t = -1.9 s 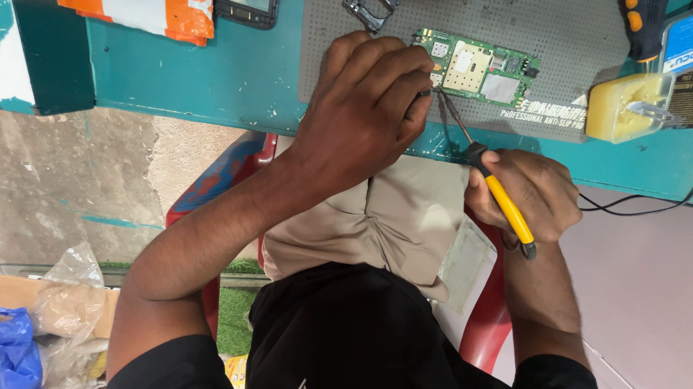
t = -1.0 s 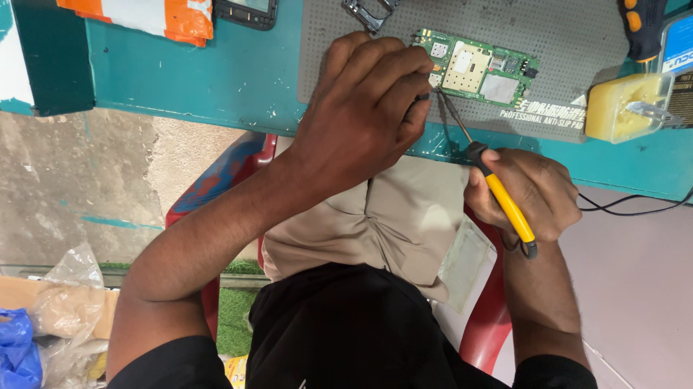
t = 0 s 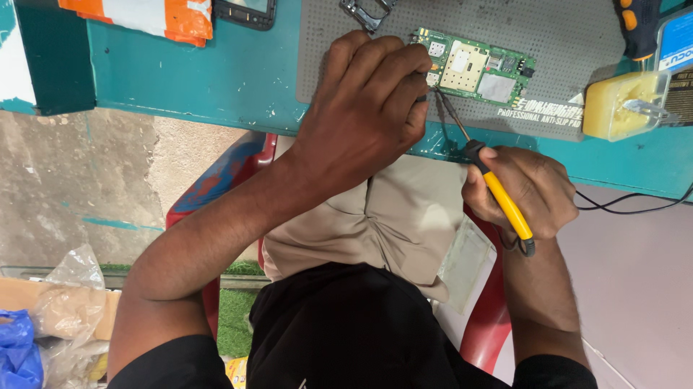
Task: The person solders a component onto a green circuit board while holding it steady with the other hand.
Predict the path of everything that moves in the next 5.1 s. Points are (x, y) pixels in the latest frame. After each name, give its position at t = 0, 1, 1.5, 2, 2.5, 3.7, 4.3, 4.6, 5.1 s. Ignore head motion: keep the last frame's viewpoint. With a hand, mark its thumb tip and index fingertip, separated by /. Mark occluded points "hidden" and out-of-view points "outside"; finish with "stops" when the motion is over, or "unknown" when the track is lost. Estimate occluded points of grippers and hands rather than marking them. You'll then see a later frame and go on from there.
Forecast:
yellow-handled soldering iron: (486, 173) (487, 172) (489, 172) (500, 166) (516, 154) (512, 159) (508, 162) (511, 168) (509, 168)
left hand: (413, 101)/(410, 89) (412, 100)/(411, 89) (412, 101)/(411, 90) (413, 102)/(410, 89) (412, 101)/(409, 92) (415, 101)/(410, 92) (416, 98)/(418, 82) stops
right hand: (472, 161)/(490, 152) (470, 163)/(490, 155) (473, 160)/(491, 152) (484, 154)/(502, 142) (495, 144)/(513, 131) (495, 145)/(510, 134) (494, 151)/(511, 138) (496, 156)/(513, 145) (493, 155)/(513, 146)

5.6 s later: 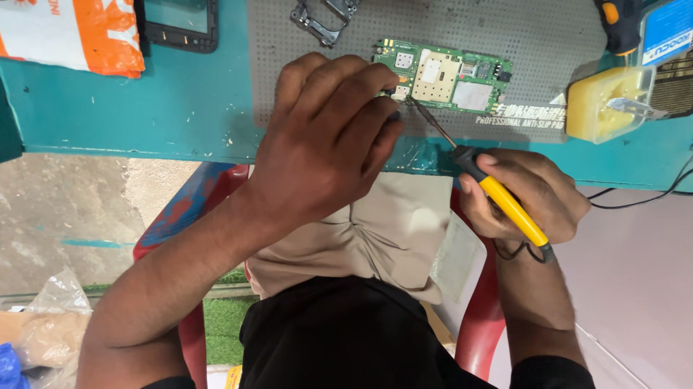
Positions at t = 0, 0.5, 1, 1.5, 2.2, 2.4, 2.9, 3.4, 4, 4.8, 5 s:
yellow-handled soldering iron: (484, 179) (505, 178) (508, 181) (501, 183) (507, 188) (510, 189) (511, 188) (509, 187) (489, 189) (488, 181) (487, 180)
left hand: (395, 124)/(389, 100) (388, 125)/(385, 104) (386, 131)/(382, 105) (376, 124)/(368, 106) (368, 114)/(366, 101) (367, 115)/(365, 99) (360, 115)/(364, 92) (364, 113)/(366, 97) (392, 116)/(380, 93) stops
right hand: (465, 167)/(489, 157) (479, 172)/(508, 154) (486, 176)/(519, 164) (476, 180)/(512, 167) (486, 184)/(523, 170) (486, 182)/(522, 168) (485, 180)/(520, 169) (483, 180)/(517, 170) (475, 182)/(507, 174) (477, 167)/(503, 163) (477, 167)/(503, 163)

